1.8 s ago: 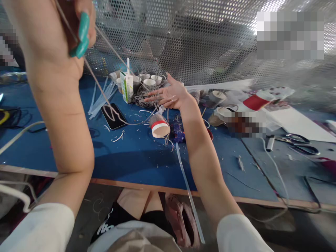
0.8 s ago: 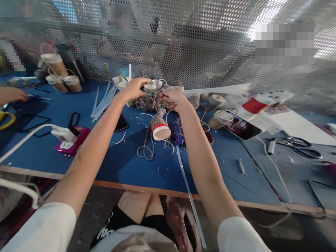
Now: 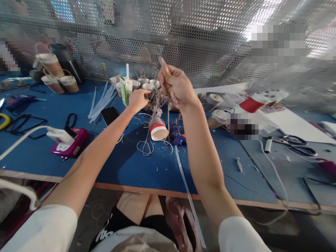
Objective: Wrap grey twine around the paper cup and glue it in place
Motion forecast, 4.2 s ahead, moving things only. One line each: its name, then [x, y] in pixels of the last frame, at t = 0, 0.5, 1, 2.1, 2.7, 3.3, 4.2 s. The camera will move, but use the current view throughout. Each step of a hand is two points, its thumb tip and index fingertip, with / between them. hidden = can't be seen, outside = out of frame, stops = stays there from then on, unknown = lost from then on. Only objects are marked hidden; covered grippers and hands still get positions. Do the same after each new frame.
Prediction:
left hand: [148, 100]/[150, 92] [148, 98]/[150, 94] [154, 99]/[158, 92] [122, 66]/[122, 70] [142, 108]/[154, 94] [121, 29]/[127, 48] [132, 28]/[144, 40]
right hand: [160, 65]/[164, 80] [168, 71]/[173, 83] [162, 73]/[168, 88] [166, 102]/[179, 104] [179, 51]/[176, 65] [175, 79]/[182, 98] [119, 107]/[126, 110]

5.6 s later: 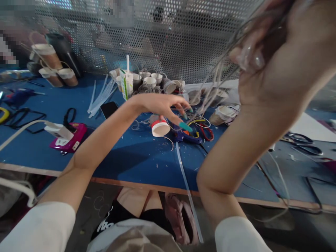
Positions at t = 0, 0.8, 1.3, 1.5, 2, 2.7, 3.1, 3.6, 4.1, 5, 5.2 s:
bundle of grey twine: [149, 91] [149, 98] [149, 97] [151, 96] [149, 101] [149, 104] [145, 103] [145, 102] [147, 110] [158, 84] [161, 76]
left hand: [180, 123]/[187, 113] [139, 11]/[165, 36] [137, 23]/[149, 7] outside [133, 89]/[129, 99] [144, 103]/[145, 100] [145, 89]/[149, 82] [149, 81]/[155, 71] unknown
right hand: outside/[269, 2] [158, 98]/[157, 94] [161, 89]/[166, 95] [164, 88]/[165, 90] [162, 101]/[154, 90] [154, 101]/[147, 92] [145, 99]/[143, 91] [153, 95]/[149, 91] [149, 107]/[155, 103] [169, 79]/[173, 71] [181, 76]/[182, 67]

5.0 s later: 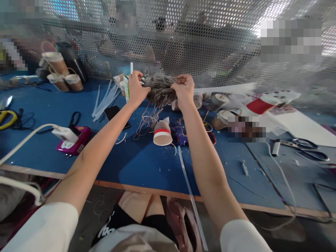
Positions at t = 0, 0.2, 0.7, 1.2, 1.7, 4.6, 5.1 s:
bundle of grey twine: [160, 90] [163, 82] [161, 80] [154, 106] [153, 105] [164, 84] [168, 83]
left hand: [145, 90]/[143, 78] [144, 86]/[140, 73] [134, 77]/[128, 65] [144, 92]/[150, 87] [144, 86]/[149, 82] [147, 71]/[146, 80] [157, 81]/[158, 76]
right hand: [170, 84]/[174, 77] [182, 81]/[184, 73] [192, 85]/[195, 76] [167, 99]/[172, 97] [161, 98]/[160, 96] unknown

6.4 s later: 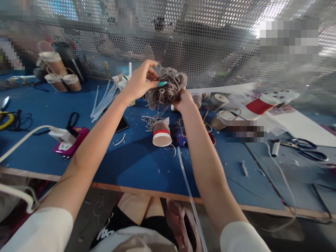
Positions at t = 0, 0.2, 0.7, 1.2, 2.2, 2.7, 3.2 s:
bundle of grey twine: [166, 88] [166, 88] [164, 90] [157, 102] [161, 100] [157, 102] [156, 103]
left hand: [162, 80]/[159, 68] [160, 78]/[157, 75] [149, 58]/[140, 65] [138, 51]/[143, 60] [52, 10]/[104, 16] [147, 93]/[135, 98] [156, 71]/[150, 87]
right hand: [173, 85]/[172, 84] [173, 86]/[172, 84] [174, 89]/[176, 85] [165, 93]/[171, 90] [168, 85]/[165, 92] [162, 79]/[157, 86] [152, 83]/[152, 92]

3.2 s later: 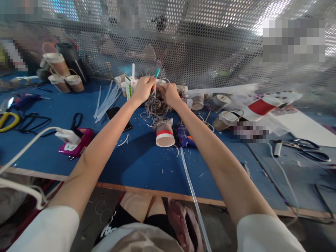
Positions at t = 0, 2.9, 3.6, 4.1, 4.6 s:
bundle of grey twine: [159, 104] [167, 95] [163, 96] [165, 96] [167, 93]
left hand: [159, 73]/[153, 89] [134, 71]/[135, 93] [155, 71]/[158, 86] unknown
right hand: [155, 84]/[155, 93] [157, 90]/[156, 97] [153, 88]/[153, 95] [155, 93]/[155, 99] [157, 88]/[155, 95]

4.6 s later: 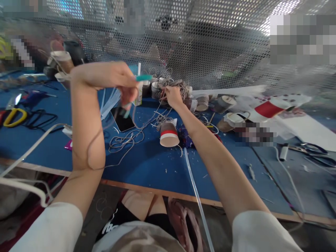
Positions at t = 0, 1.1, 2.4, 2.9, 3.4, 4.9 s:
bundle of grey twine: [172, 92] [165, 107] [174, 88] [169, 102] [172, 102] [166, 102]
left hand: [143, 84]/[136, 100] [154, 70]/[145, 86] [155, 83]/[155, 92] [154, 69]/[159, 69] unknown
right hand: [162, 88]/[159, 95] [164, 87]/[164, 87] [170, 84]/[175, 76] [152, 92]/[152, 86] [171, 89]/[169, 97] [171, 91]/[168, 97]

